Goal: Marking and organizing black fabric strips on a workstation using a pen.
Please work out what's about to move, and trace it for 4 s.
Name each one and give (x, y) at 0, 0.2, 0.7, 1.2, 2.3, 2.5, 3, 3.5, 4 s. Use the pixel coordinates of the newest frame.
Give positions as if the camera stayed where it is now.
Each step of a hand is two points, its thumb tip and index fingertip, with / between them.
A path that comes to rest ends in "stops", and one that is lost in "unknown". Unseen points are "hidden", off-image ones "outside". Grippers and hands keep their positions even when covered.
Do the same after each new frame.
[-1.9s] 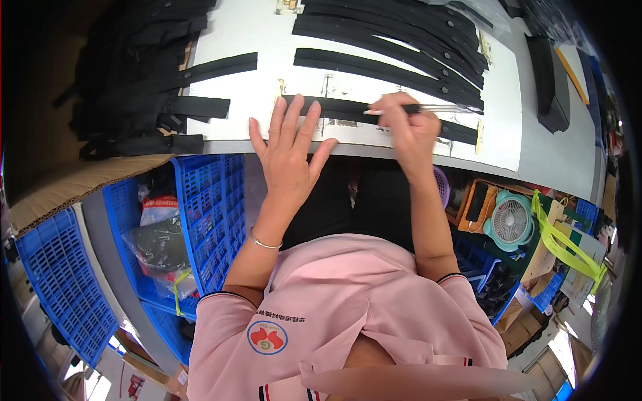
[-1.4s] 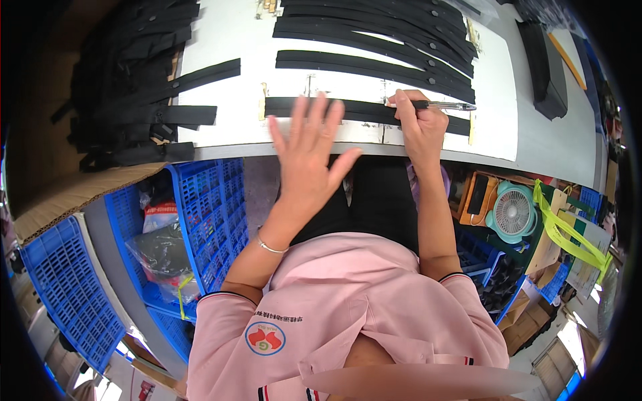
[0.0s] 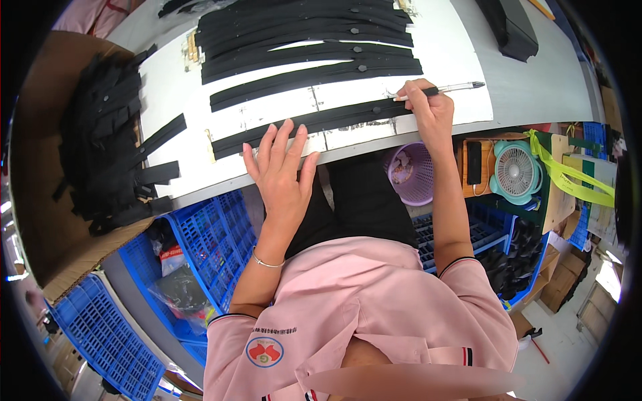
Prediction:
pen with black grip: (439, 90) (434, 90) (425, 92) (422, 95) (452, 98) (446, 95) (391, 146) (433, 146) (424, 136)
black fabric strip: (319, 121) (328, 118) (312, 123) (314, 121) (310, 69) stops
black fabric strip: (143, 150) (143, 150) (143, 150) (143, 150) (134, 151) (138, 154) (242, 140) (313, 120) (281, 128)
left hand: (313, 156)/(304, 131) (343, 142)/(337, 119) (377, 116)/(379, 106) (379, 116)/(378, 105) (187, 130)/(174, 118) (173, 127)/(165, 124) (333, 115)/(325, 105) (295, 147)/(280, 119) (273, 157)/(245, 132)
right hand: (406, 84)/(397, 94) (401, 85)/(394, 95) (395, 87)/(390, 95) (393, 96)/(391, 106) (419, 79)/(409, 75) (411, 77)/(402, 73) (374, 112)/(375, 93) (420, 119)/(421, 100) (390, 102)/(384, 86)

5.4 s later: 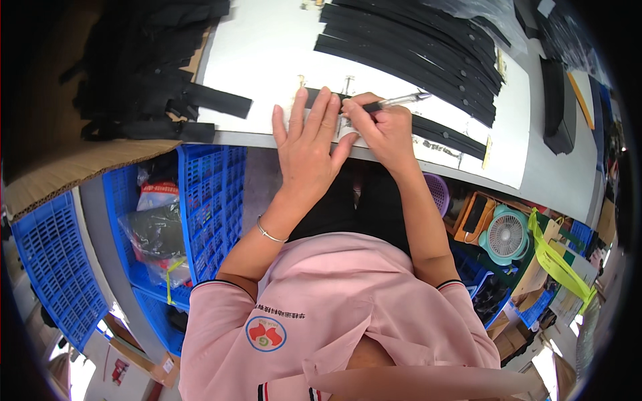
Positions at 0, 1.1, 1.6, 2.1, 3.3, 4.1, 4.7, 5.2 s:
pen with black grip: (386, 103) (450, 126) (451, 141) (472, 135) (447, 132) (496, 153) (485, 148) (485, 151)
black fabric strip: (413, 124) (402, 121) (410, 125) (409, 124) (405, 124) (404, 123) (395, 121) (396, 121)
left hand: (349, 138)/(335, 101) (389, 135)/(392, 111) (403, 128)/(404, 122) (403, 128)/(407, 121) (402, 128)/(406, 121) (425, 140)/(433, 132) (442, 144)/(449, 138) (443, 143)/(455, 131)
right hand: (349, 108)/(348, 113) (420, 110)/(420, 118) (431, 108)/(434, 101) (446, 111)/(450, 102) (416, 122)/(415, 129) (476, 133)/(466, 134) (465, 131)/(460, 133) (465, 138)/(458, 143)

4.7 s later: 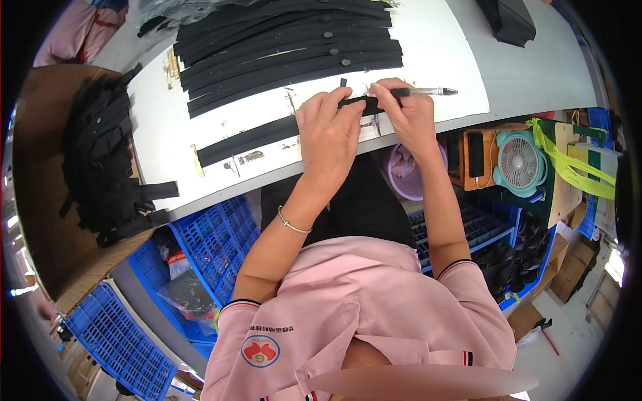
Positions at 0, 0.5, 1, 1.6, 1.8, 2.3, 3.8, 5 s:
pen with black grip: (412, 91) (413, 94) (435, 91) (435, 86) (435, 85) (433, 83) (96, 131) (127, 113)
black fabric strip: (296, 125) (299, 123) (302, 24) (298, 41) stops
loose heap of black fabric strips: (100, 155) (100, 155) (100, 155) (100, 155) (101, 168) (98, 163) (105, 173) (122, 183)
flat batch of black fabric strips: (286, 44) (286, 44) (264, 15) (273, 21) stops
left hand: (357, 117)/(360, 107) (359, 115)/(360, 96) (340, 26)/outside (128, 169)/(108, 190) (127, 177)/(112, 205) (109, 169)/(103, 198) (121, 192)/(116, 209) (139, 194)/(135, 221)
right hand: (376, 89)/(376, 92) (381, 96)/(379, 104) (406, 85)/(396, 94) (404, 80)/(396, 86) (403, 79)/(394, 87) (392, 70)/(383, 74) (95, 164)/(96, 129) (118, 137)/(114, 106)

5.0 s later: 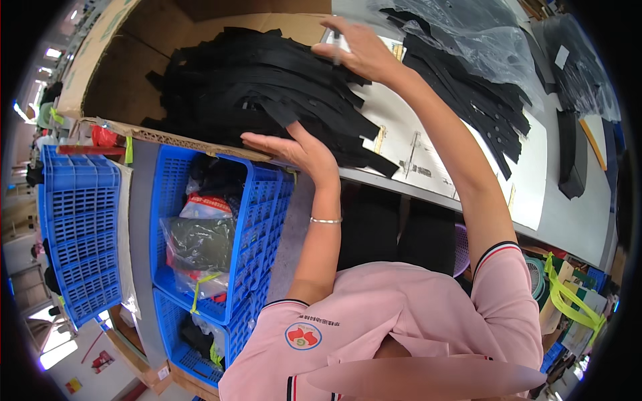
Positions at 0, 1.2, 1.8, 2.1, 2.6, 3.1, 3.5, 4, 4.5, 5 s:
pen with black grip: (337, 48) (434, 161) (479, 205) (490, 221) (480, 221) (493, 228) (505, 220) (450, 150) stops
black fabric strip: (339, 150) (337, 126) (404, 137) (439, 162) (436, 163) (449, 167) (446, 166) (456, 168) stops
loose heap of black fabric strips: (259, 92) (267, 90) (276, 91) stops
left hand: (289, 116)/(244, 135) (296, 107)/(245, 113) (355, 145)/(331, 121) (396, 159)/(399, 132) (402, 167)/(410, 147) (408, 181)/(407, 150) (407, 181)/(407, 153) (409, 182)/(401, 148) (409, 181)/(402, 149) (415, 182)/(405, 149)
right hand: (316, 55)/(323, 29) (414, 144)/(416, 131) (472, 181)/(480, 174) (486, 197)/(492, 190) (472, 202)/(484, 190) (493, 207)/(500, 199) (501, 190)/(504, 178) (422, 142)/(419, 144) (419, 144)/(417, 151) (422, 149)/(418, 152)

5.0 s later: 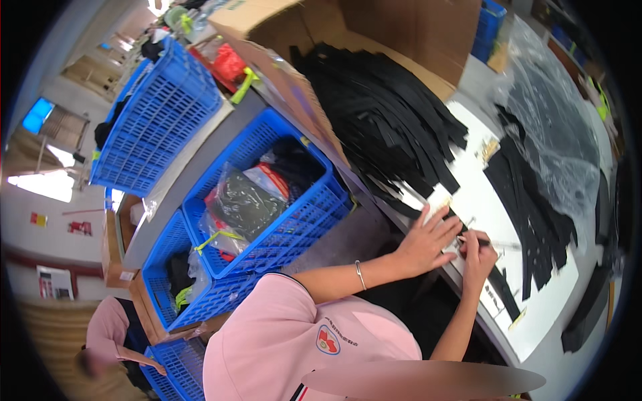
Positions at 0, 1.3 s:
pen with black grip: (490, 244) (514, 283)
left hand: (450, 257)/(458, 225) (479, 260)/(483, 258)
right hand: (471, 232)/(466, 234) (501, 264)/(498, 264)

